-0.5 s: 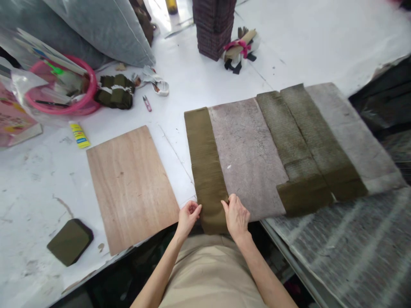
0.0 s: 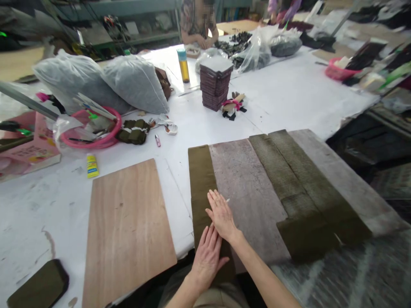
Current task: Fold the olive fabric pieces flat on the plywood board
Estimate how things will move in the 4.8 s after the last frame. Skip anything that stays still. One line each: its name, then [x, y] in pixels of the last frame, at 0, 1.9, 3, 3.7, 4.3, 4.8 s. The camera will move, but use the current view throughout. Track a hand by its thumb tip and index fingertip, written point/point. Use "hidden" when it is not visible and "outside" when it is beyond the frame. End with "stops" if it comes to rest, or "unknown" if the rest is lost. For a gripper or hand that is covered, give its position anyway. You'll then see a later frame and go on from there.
stack of olive fabric pieces: [40, 287] [40, 287] [39, 288] [12, 301] outside outside
left hand: [225, 253]/[223, 230] [74, 287]/[76, 276] outside outside outside outside

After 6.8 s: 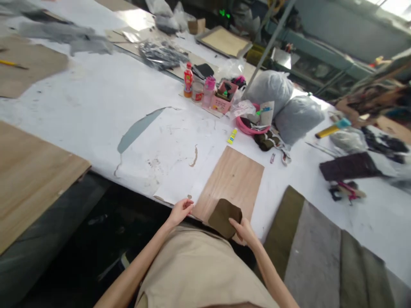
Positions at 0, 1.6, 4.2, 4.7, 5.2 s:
stack of olive fabric pieces: [225, 218] [219, 252] hidden hidden [219, 256]
left hand: [195, 208]/[193, 206] [212, 204]/[206, 206] [214, 209]/[209, 209] stops
right hand: [226, 222]/[232, 235] [226, 255]/[227, 250] unknown

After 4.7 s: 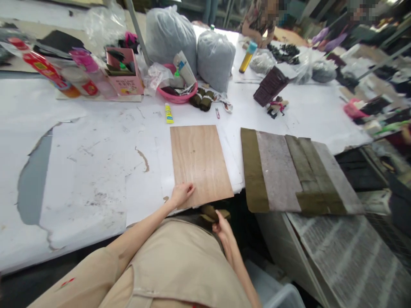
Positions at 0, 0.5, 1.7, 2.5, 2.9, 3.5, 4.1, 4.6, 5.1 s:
stack of olive fabric pieces: hidden [220, 215] [227, 195] [225, 206] [224, 210] [221, 198] [214, 205] [279, 183] [241, 194]
left hand: [195, 186]/[191, 190] [195, 187]/[192, 190] [210, 192]/[210, 191] [195, 188]/[191, 192] [196, 189]/[192, 192] [217, 196]/[218, 191] [212, 206]/[215, 197] [203, 187]/[199, 190] [197, 184]/[194, 187]

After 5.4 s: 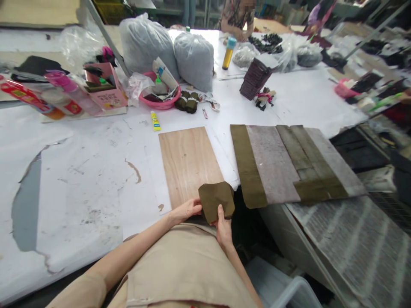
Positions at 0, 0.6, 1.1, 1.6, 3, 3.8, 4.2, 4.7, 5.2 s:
stack of olive fabric pieces: [216, 201] [210, 188] [212, 188] [214, 191] [199, 190] [196, 191] [198, 191] [195, 192] [192, 191]
left hand: [202, 206]/[209, 202] [209, 196]/[207, 187] [210, 193]/[208, 187] [213, 197]/[211, 191] [198, 196]/[197, 190] [196, 199]/[196, 190] [197, 200]/[197, 189] [196, 198]/[197, 192] [193, 198]/[194, 190]
right hand: [221, 208]/[222, 202] [215, 194]/[215, 185] [213, 191]/[213, 186] [217, 195]/[215, 189] [208, 193]/[211, 185] [203, 189]/[201, 183] [202, 191]/[205, 186] [203, 190]/[199, 186] [196, 192]/[194, 191]

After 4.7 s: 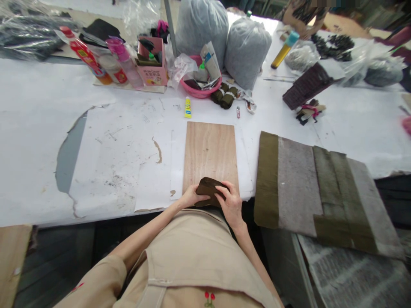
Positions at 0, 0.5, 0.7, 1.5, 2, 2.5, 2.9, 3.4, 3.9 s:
stack of olive fabric pieces: [211, 192] [208, 189] [188, 184] [154, 197] [200, 177] [200, 177] [162, 193] [160, 193] [184, 179]
single olive fabric piece: hidden hidden hidden hidden [158, 178] [155, 178] [155, 173] [130, 168] [120, 150]
left hand: [210, 198]/[210, 191] [207, 197]/[208, 189] [191, 191]/[193, 182] [137, 187]/[138, 181] [159, 178]/[160, 181] [153, 175]/[154, 176] [152, 175]/[152, 175] [128, 165]/[134, 162] [118, 154]/[120, 152]
right hand: [219, 194]/[216, 188] [212, 192]/[210, 191] [199, 188]/[193, 188] [169, 192]/[161, 193] [204, 178]/[208, 175] [204, 176]/[206, 172] [170, 189]/[170, 186] [167, 189]/[165, 187] [189, 177]/[190, 175]

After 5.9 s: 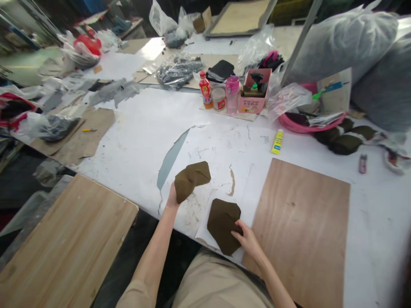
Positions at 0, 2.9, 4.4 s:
stack of olive fabric pieces: [224, 233] hidden [272, 241]
single olive fabric piece: [184, 184] [235, 131] [235, 131]
left hand: [187, 178]/[186, 175] [225, 148]/[223, 145] [260, 239]/[255, 220]

